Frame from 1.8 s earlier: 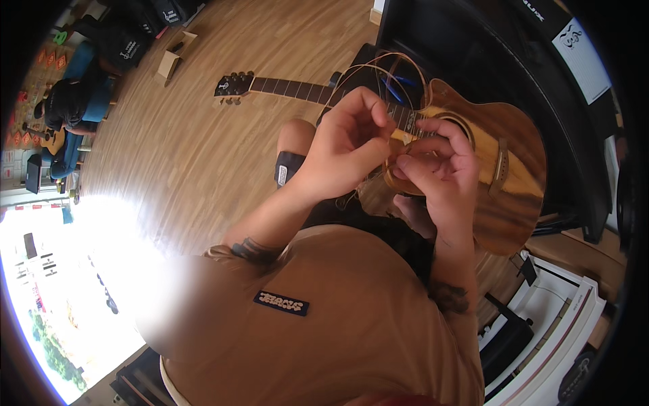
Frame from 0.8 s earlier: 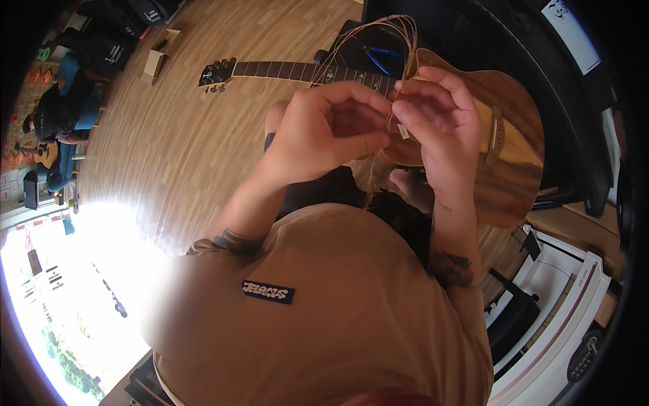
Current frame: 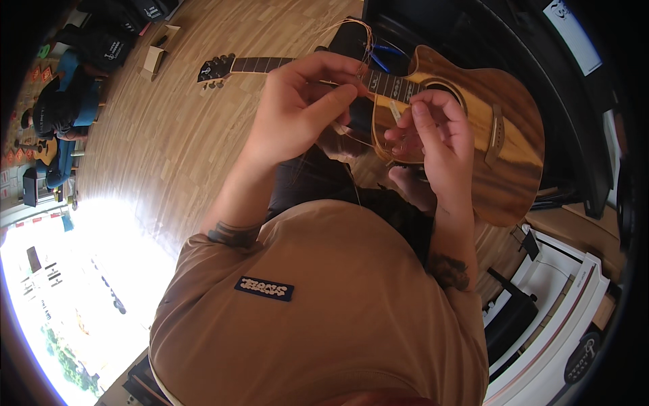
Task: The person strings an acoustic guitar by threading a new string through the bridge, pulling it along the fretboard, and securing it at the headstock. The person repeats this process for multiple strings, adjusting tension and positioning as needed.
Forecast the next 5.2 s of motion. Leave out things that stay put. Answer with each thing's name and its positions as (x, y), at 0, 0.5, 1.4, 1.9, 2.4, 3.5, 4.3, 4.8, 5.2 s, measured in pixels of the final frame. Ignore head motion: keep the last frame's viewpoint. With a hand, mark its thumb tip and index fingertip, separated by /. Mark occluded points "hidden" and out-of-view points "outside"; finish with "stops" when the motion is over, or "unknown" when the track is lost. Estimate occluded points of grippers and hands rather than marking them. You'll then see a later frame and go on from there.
bundle of bronze guitar strings: (362, 59) (363, 71) (343, 59) (342, 57) (340, 60) (328, 78) (332, 77) (331, 71) (324, 68)
left hand: (351, 89)/(361, 67) (352, 101)/(361, 87) (355, 122)/(353, 111) (353, 119)/(353, 107) (346, 124)/(342, 115) (335, 145)/(329, 149) (314, 110)/(310, 100) (299, 100)/(257, 72) (328, 97)/(329, 85)
right hand: (417, 104)/(410, 103) (449, 95)/(441, 95) (402, 113)/(413, 112) (380, 114)/(378, 108) (406, 107)/(402, 100) (347, 90)/(340, 101) (328, 115)/(325, 93) (338, 117)/(332, 96) (332, 124)/(326, 106)

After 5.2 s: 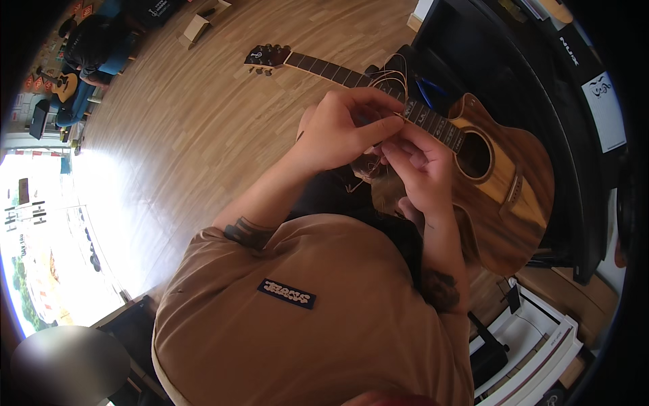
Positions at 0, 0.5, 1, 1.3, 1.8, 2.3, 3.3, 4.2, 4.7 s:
bundle of bronze guitar strings: (393, 93) (397, 103) (394, 105) (398, 102) (410, 90) (415, 90) (421, 90) (399, 95) (400, 95)
left hand: (391, 122)/(392, 109) (387, 130)/(389, 125) (384, 129)/(385, 128) (381, 110)/(383, 115) (333, 75)/(338, 76) (366, 107)/(361, 87) (389, 169)/(394, 155) (382, 142)/(383, 141) (337, 98)/(361, 114)
right hand: (386, 147)/(385, 129) (390, 148)/(389, 134) (396, 144)/(396, 136) (406, 138)/(404, 135) (431, 132)/(425, 131) (431, 128)/(425, 127) (438, 121)/(434, 120) (413, 131)/(407, 124) (419, 127)/(413, 124)

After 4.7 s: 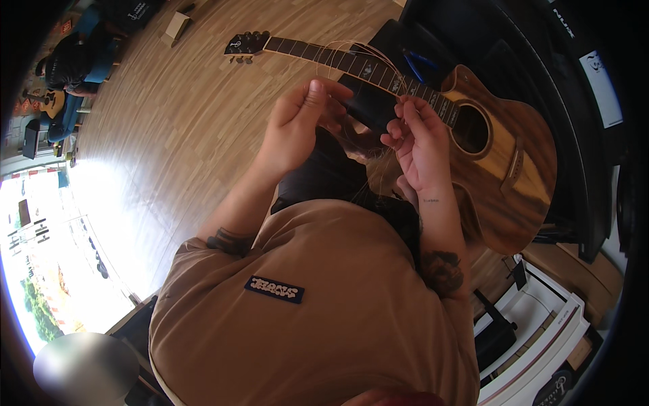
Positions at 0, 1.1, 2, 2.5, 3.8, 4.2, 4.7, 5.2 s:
bundle of bronze guitar strings: (385, 69) (411, 70) (356, 99) (331, 115) (347, 97) (336, 95) (335, 96) (345, 89)
left hand: (315, 77)/(344, 93) (285, 112)/(281, 132) (306, 153)/(303, 153) (307, 144)/(308, 144) (283, 113)/(286, 110) (303, 114)/(307, 116) (310, 118)/(317, 121) (311, 123)/(310, 116)
right hand: (409, 102)/(402, 100) (438, 90)/(433, 89) (347, 137)/(344, 128) (324, 158)/(328, 154) (347, 123)/(339, 126) (336, 122)/(333, 127) (334, 123)/(336, 125) (348, 119)/(355, 123)

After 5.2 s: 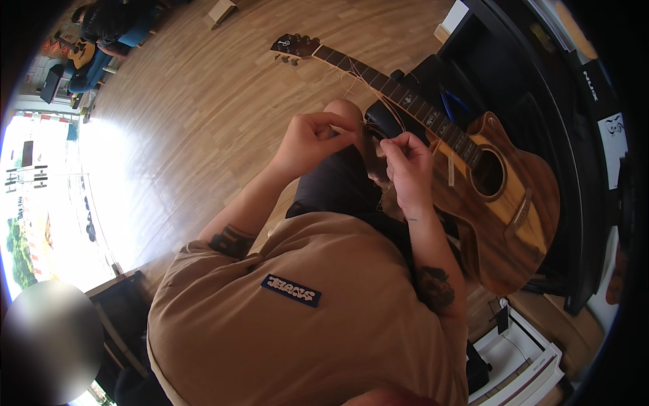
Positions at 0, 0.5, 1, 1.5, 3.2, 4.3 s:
bundle of bronze guitar strings: (387, 114) (388, 117) (386, 117) (399, 122) (381, 168) (380, 158)
left hand: (350, 138)/(349, 131) (348, 141)/(345, 135) (347, 133)/(344, 127) (345, 138)/(349, 135) (83, 79)/(88, 59) unknown
right hand: (384, 142)/(390, 147) (377, 142)/(384, 150) (373, 149)/(381, 156) (395, 144)/(403, 150) (380, 185)/(390, 193) (383, 186)/(392, 195)

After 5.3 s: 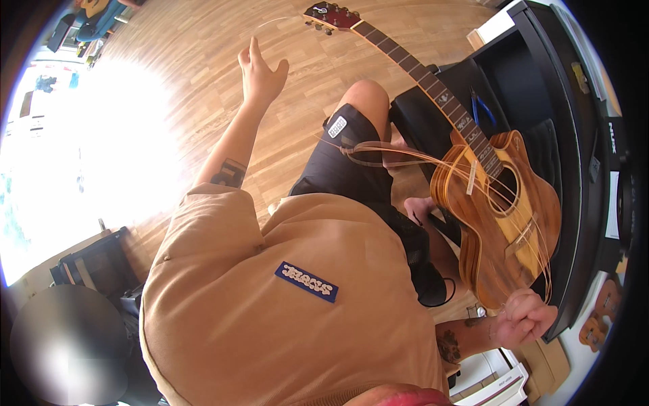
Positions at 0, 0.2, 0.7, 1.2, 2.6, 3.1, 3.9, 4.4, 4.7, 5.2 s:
bundle of bronze guitar strings: (472, 183) (461, 221) (497, 239) (498, 227) (507, 286) outside (484, 196) (464, 206) (467, 203) (463, 214)
left hand: (286, 62)/(252, 39) (296, 97)/(277, 85) (375, 218)/(382, 210) (343, 99)/(328, 116) (431, 256)/(478, 227) (405, 300)/(437, 300) (493, 98)/(481, 95) (516, 137)/(511, 130) (505, 128)/(501, 124) (495, 127)/(493, 124)
right hand: (526, 333)/(529, 314) (535, 344)/(540, 328) (550, 337)/(544, 325) (549, 333)/(548, 326) (540, 353)/(533, 347) (524, 397)/(515, 398) (501, 307)/(497, 305) (445, 294)/(444, 291) (448, 286)/(441, 289) (447, 286)/(442, 286)

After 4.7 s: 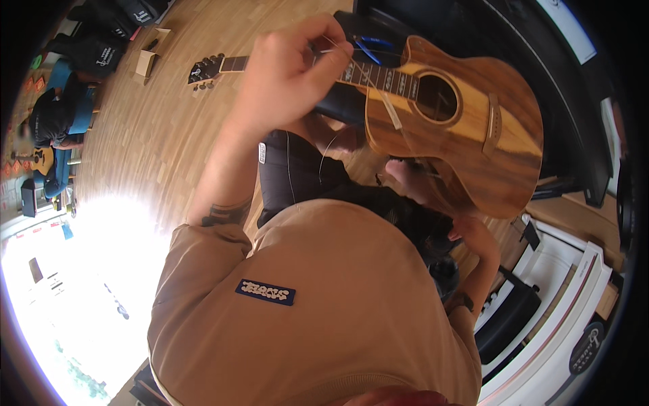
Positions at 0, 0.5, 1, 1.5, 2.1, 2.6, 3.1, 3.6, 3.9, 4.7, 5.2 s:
bundle of bronze guitar strings: (401, 137) (406, 150) (408, 146) (420, 167) (441, 218) (468, 216) (541, 198) (509, 178) (538, 176) (552, 177) (485, 143)
left hand: (338, 51)/(335, 51) (336, 59)/(337, 57) (311, 48)/(319, 36) (203, 34)/(238, 34) (235, 64)/(261, 60) (178, 58)/(189, 45) (125, 110)/(125, 106) (191, 128)/(193, 128) (269, 141)/(252, 135) (375, 169)/(387, 161) (387, 143)/(393, 135)
right hand: (458, 221)/(454, 228) (457, 222)/(454, 224) (472, 229)/(462, 235) (475, 225)/(474, 236) (524, 265)/(512, 272) (572, 258)/(552, 268) (614, 254)/(601, 264) (615, 251)/(600, 264) unknown

